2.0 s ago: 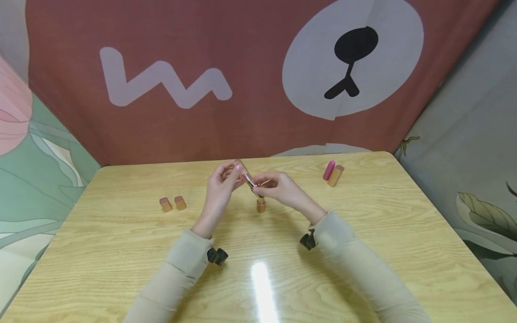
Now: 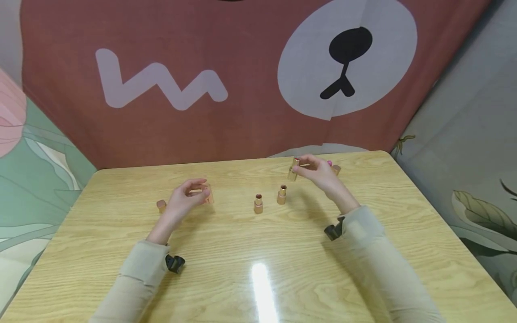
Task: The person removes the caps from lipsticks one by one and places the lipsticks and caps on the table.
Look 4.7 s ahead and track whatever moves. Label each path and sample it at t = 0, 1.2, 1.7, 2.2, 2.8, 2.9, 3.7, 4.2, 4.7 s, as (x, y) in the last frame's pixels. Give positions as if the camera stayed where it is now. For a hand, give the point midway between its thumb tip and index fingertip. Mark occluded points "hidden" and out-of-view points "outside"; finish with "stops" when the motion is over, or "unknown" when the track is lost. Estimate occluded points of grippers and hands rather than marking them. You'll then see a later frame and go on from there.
short gold lipstick: (294, 170) (302, 185) (300, 189) stops
clear peach lipstick cap: (208, 194) (208, 204) stops
left hand: (209, 186) (211, 198) stops
right hand: (297, 166) (304, 179) (303, 185) (302, 187) (301, 188) (301, 188) (305, 185) (315, 176) (331, 161)

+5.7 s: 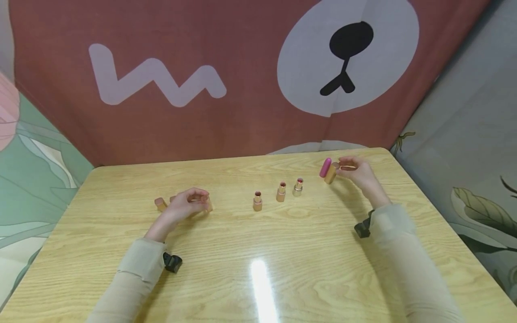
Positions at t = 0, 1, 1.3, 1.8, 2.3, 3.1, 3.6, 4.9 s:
rose-gold square lipstick: (330, 178) (329, 178) (329, 179) (327, 175) (317, 173) (294, 177) (285, 184) (269, 191)
rose-gold square lipstick cap: (333, 169) (333, 169) (334, 168) (332, 161) (321, 158) (295, 162) (277, 169) (255, 180)
left hand: (210, 200) (209, 200) (210, 200) (210, 199) (206, 189) (221, 180) (236, 178) (254, 180)
right hand: (340, 165) (336, 169) (338, 166) (335, 158) (324, 158) (298, 161) (281, 167) (261, 182)

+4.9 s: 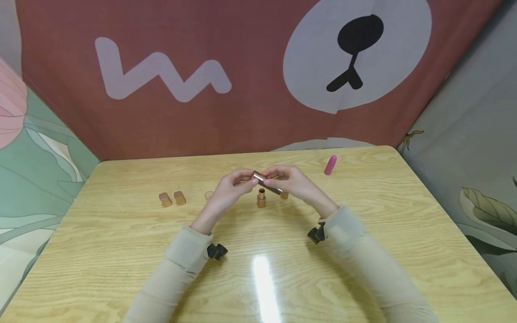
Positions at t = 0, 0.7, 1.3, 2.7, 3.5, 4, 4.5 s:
rose-gold square lipstick: (274, 188) (268, 186) (268, 187) (270, 187) (280, 175) (288, 172) (296, 168)
rose-gold square lipstick cap: (259, 178) (257, 174) (257, 174) (253, 170) (233, 169) (221, 170) (202, 174)
left hand: (258, 177) (257, 171) (256, 170) (251, 166) (234, 163) (221, 164) (202, 168)
right hand: (265, 179) (265, 180) (264, 181) (266, 182) (282, 170) (289, 166) (299, 162)

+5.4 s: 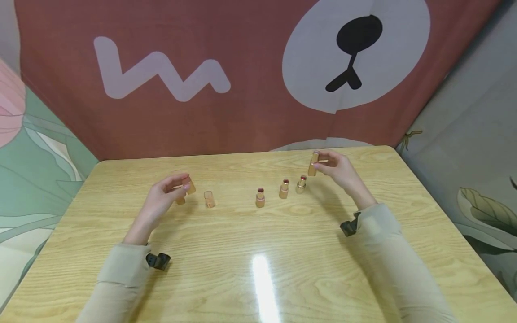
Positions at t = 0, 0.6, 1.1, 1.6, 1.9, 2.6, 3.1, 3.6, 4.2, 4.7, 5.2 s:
rose-gold square lipstick: (313, 164) (317, 169) (315, 176) (315, 181) stops
rose-gold square lipstick cap: (189, 185) (189, 192) (191, 196) (193, 200) (194, 202) (195, 203) stops
left hand: (190, 179) (191, 187) (193, 192) (195, 196) (197, 198) (199, 200) stops
right hand: (316, 158) (320, 163) (319, 171) (318, 176) (318, 177) (319, 179) (320, 179) (320, 179) (329, 172) (339, 160) (341, 155)

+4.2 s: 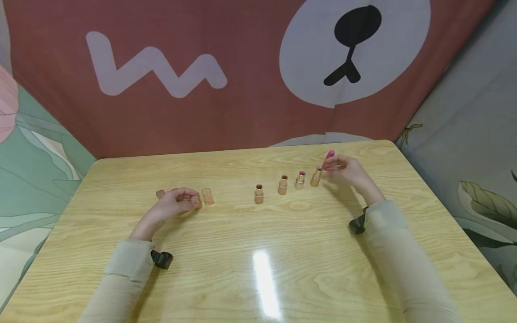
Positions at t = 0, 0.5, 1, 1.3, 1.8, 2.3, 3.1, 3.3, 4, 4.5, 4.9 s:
pink lipstick: (326, 167) (326, 167) (326, 167) (326, 167) (326, 166) (326, 166) (331, 158) (331, 155) (318, 156) (308, 169) (299, 175)
pink lipstick cap: (330, 154) (330, 154) (330, 154) (330, 154) (331, 156) (331, 156) (339, 147) (339, 143) (322, 139) (304, 151) (293, 157)
left hand: (200, 200) (200, 200) (199, 200) (200, 200) (199, 200) (199, 200) (194, 196) (191, 192) (199, 182) (217, 180) (229, 174)
right hand: (328, 168) (338, 155) (340, 151) (337, 154) (332, 156) (333, 157) (342, 145) (340, 141) (323, 139) (307, 149) (296, 157)

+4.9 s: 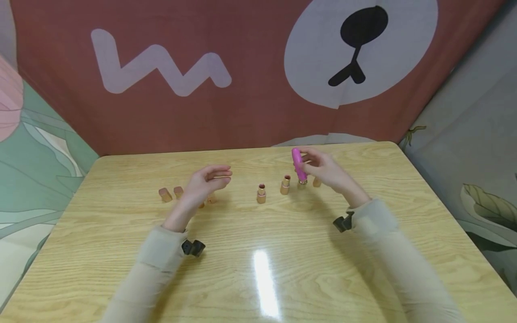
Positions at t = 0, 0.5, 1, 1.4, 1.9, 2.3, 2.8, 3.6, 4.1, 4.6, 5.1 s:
pink lipstick: (302, 175) (290, 177) (282, 180) (278, 183) (270, 180) (268, 182) (265, 183) stops
pink lipstick cap: (296, 157) (280, 161) (269, 167) (263, 171) (258, 169) (258, 166) (257, 165) (256, 165) (256, 164) (254, 164) (249, 162)
left hand: (232, 173) (246, 171) (258, 172) (264, 173) (263, 170) (261, 166) (260, 164) (260, 163) (259, 163) (257, 162) (252, 160)
right hand: (299, 158) (285, 164) (277, 171) (270, 175) (269, 177) (266, 177) (263, 177) stops

